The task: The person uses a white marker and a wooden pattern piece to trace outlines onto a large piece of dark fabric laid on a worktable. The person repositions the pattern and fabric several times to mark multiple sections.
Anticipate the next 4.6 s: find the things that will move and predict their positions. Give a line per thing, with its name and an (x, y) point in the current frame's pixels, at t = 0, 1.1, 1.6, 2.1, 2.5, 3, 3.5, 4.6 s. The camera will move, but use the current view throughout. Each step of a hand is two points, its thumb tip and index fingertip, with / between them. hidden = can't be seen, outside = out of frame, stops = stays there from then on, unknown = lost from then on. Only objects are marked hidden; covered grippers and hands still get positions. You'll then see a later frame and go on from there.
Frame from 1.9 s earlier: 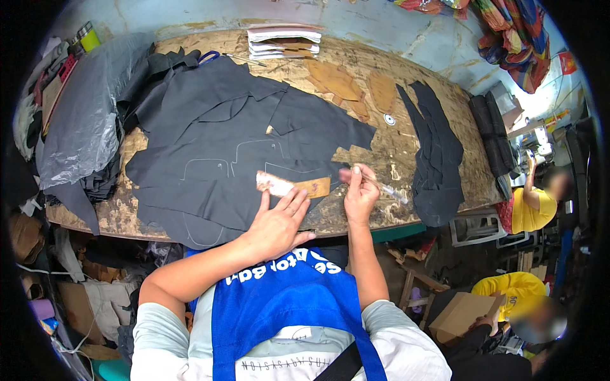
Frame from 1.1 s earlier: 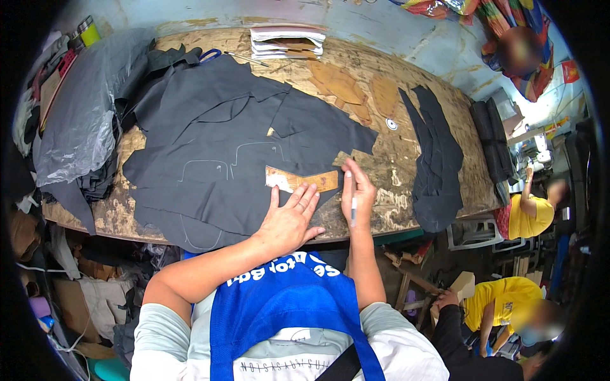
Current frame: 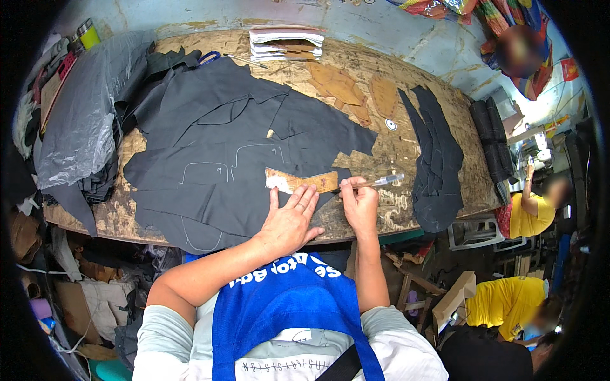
white marker pen: (375, 182) (371, 179) (364, 174) (262, 183) (251, 177) (303, 180) (345, 179) (267, 208)
V-shaped brown pattern piece: hidden (265, 203) (270, 204) (298, 199) (297, 200) (254, 203) (268, 203) (290, 200)
long tapered dark fabric piece: (255, 198) (284, 186) (279, 194) stops
right hand: (343, 181)/(343, 186) (372, 145)/(375, 135) (326, 164)/(327, 158) (236, 202)/(239, 202) (230, 187)/(236, 187) (277, 192)/(281, 192) (315, 180)/(317, 184) (242, 214)/(246, 210)

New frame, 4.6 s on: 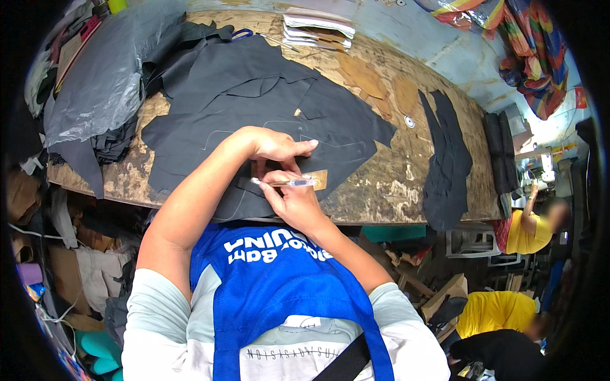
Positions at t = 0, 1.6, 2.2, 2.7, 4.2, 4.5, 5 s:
white marker pen: (289, 183) (371, 196) (353, 182) (343, 177) (404, 106) (367, 92) (406, 103)
V-shaped brown pattern piece: (309, 179) (235, 183) (239, 188) (239, 195) (404, 91) hidden hidden
long tapered dark fabric piece: (334, 162) (334, 162) (316, 159) (300, 161) (354, 169) stops
left hand: (315, 145)/(302, 156) (246, 221)/(242, 191) (241, 199)/(238, 187) (248, 201)/(239, 198) (275, 174)/(259, 152) (276, 181)/(260, 155) (274, 180)/(263, 157)
right hand: (263, 186)/(267, 183) (338, 178)/(336, 176) (345, 168)/(371, 157) (338, 163)/(354, 158) (404, 96)/(411, 102) (361, 90)/(385, 92) (402, 107)/(418, 115)

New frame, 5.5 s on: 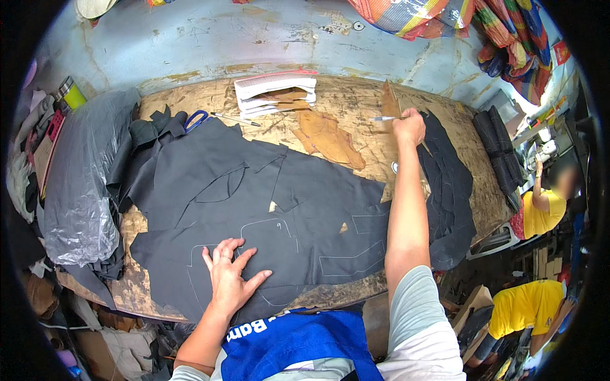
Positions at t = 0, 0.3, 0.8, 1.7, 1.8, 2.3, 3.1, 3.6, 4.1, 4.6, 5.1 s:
white marker pen: (384, 119) (356, 131) (259, 136) (350, 147) (361, 144) (405, 153) (409, 153) (421, 139) (332, 154) (341, 147) (354, 144)
oval tan pattern piece: (391, 103) (368, 117) (383, 130) stops
butterfly-shaped brown pattern piece: (330, 138) (330, 138) (330, 138) (351, 109) (362, 107) (392, 106) (390, 99) (421, 118) (312, 125) (317, 129) (317, 129)
left hand: (269, 276)/(253, 255) (270, 277)/(254, 255) (274, 280)/(258, 258) (272, 295)/(263, 261) (271, 295)/(262, 261) (269, 292)/(258, 260) (270, 293)/(259, 259) (270, 293)/(260, 258) (270, 294)/(261, 258) (270, 289)/(252, 250) (236, 285)/(227, 272)
right hand: (396, 119)/(401, 117) (362, 127)/(373, 122) (262, 114)/(268, 109) (354, 135)/(361, 125) (366, 138)/(369, 125) (393, 132)/(399, 127) (393, 130)/(401, 125) (418, 138)/(422, 130) (330, 155)/(350, 144) (335, 143)/(350, 130) (351, 144)/(361, 132)

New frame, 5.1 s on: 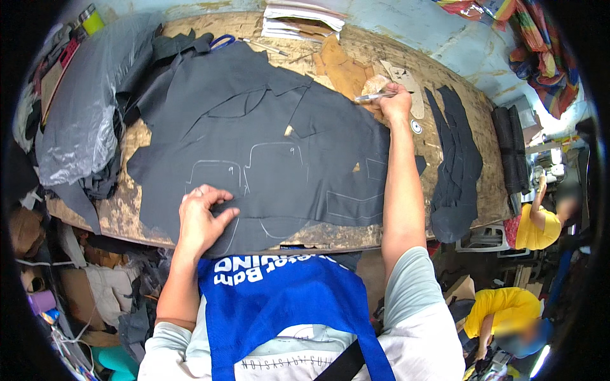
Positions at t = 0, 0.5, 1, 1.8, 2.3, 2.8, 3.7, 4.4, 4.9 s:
white marker pen: (376, 96) (368, 179) (402, 137) (279, 183) (269, 189) (358, 177) (290, 206) (342, 197) (318, 196)
straight brown pattern strip: (375, 88) (292, 173) (270, 218) (295, 212) (296, 212) (273, 215) (268, 229) (252, 237) (244, 242)
left hand: (234, 213)/(227, 197) (288, 256)/(290, 237) (302, 262)/(305, 216) (298, 258)/(302, 217) (297, 260)/(302, 218) (299, 248)/(302, 202) (329, 169)/(297, 193) (319, 199)/(306, 173) (286, 274)/(278, 236)
right hand: (373, 96)/(385, 87) (346, 158)/(347, 146) (373, 131)/(351, 133) (247, 202)/(253, 197) (246, 192)/(251, 193) (325, 176)/(326, 182) (253, 209)/(259, 203) (320, 192)/(323, 195) (277, 193)/(279, 194)

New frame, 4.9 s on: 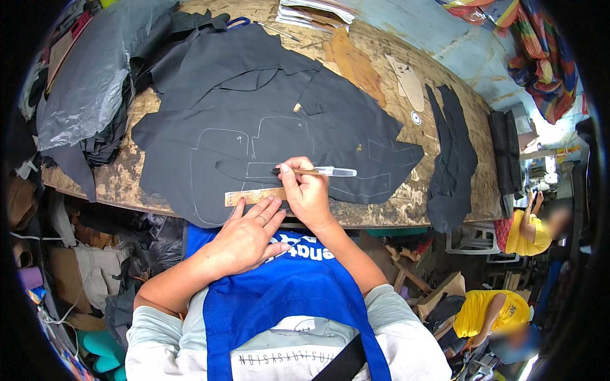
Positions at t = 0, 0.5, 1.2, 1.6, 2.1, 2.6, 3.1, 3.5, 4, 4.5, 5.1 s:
white marker pen: (322, 171) (321, 168) (310, 239) (434, 219) (397, 196) (461, 184) (487, 176) (322, 190) (393, 125) (424, 171) (403, 209)
straight brown pattern strip: (255, 196) (256, 195) (397, 186) (434, 183) (428, 182) stops
long tapered dark fabric piece: (348, 179) (348, 179) (348, 179) (348, 179) (348, 179) (400, 135) (460, 167) (454, 158) stops
large dark fabric with two outlines: (251, 152) (251, 152) (251, 152) (251, 152) (251, 152) (251, 152) (251, 152) (251, 164) (283, 130) (305, 138) (310, 139)
left hand: (286, 249)/(280, 210) (284, 247)/(279, 210) (241, 207)/(235, 192) (226, 201)/(225, 186) (230, 205)/(231, 191) (239, 209)/(231, 191) (237, 198)/(228, 184) (168, 145)/(154, 114) (198, 151)/(186, 130) (240, 178)/(234, 150) (251, 193)/(246, 174)
right hand: (282, 166)/(284, 168) (282, 169)/(281, 172) (292, 219)/(288, 210) (428, 194)/(439, 193) (392, 179)/(408, 182) (443, 140)/(456, 147) (484, 168)/(486, 182) (306, 171)/(322, 166) (374, 98)/(388, 97) (414, 157)/(425, 156) (404, 193)/(416, 189)

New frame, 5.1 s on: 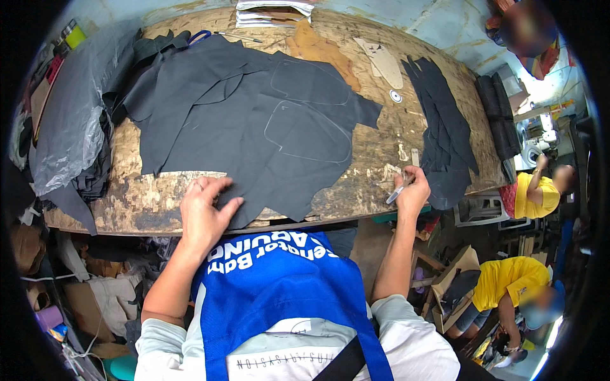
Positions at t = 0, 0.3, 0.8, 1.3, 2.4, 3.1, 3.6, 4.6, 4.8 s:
white marker pen: (397, 191) (396, 190) (358, 107) (359, 89) (356, 102) stops
large dark fabric with two outlines: (286, 138) (285, 139) (260, 149) (191, 167) stops
curved dark fabric scrap: (181, 100) (181, 100) (181, 100) (177, 79) (124, 30) (81, 74) (81, 74) hidden hidden
wide dark fabric scrap: hidden hidden hidden (221, 56) (221, 56) (187, 71) (87, 66) hidden hidden
squarish dark fabric scrap: hidden hidden hidden hidden (213, 93) (213, 93) (213, 93) (121, 24) (115, 38)
left hand: (237, 201)/(228, 184) (252, 202)/(234, 173) (191, 185)/(200, 148) (166, 107)/(149, 97) (79, 57)/(78, 56) (157, 69)/(156, 64) (62, 80)/(58, 83) (100, 46)/(88, 29) (121, 63)/(105, 44)
right hand: (396, 175)/(408, 170) (400, 167)/(407, 163) (352, 87)/(362, 83) (345, 85)/(363, 77) (351, 93)/(363, 81) stops

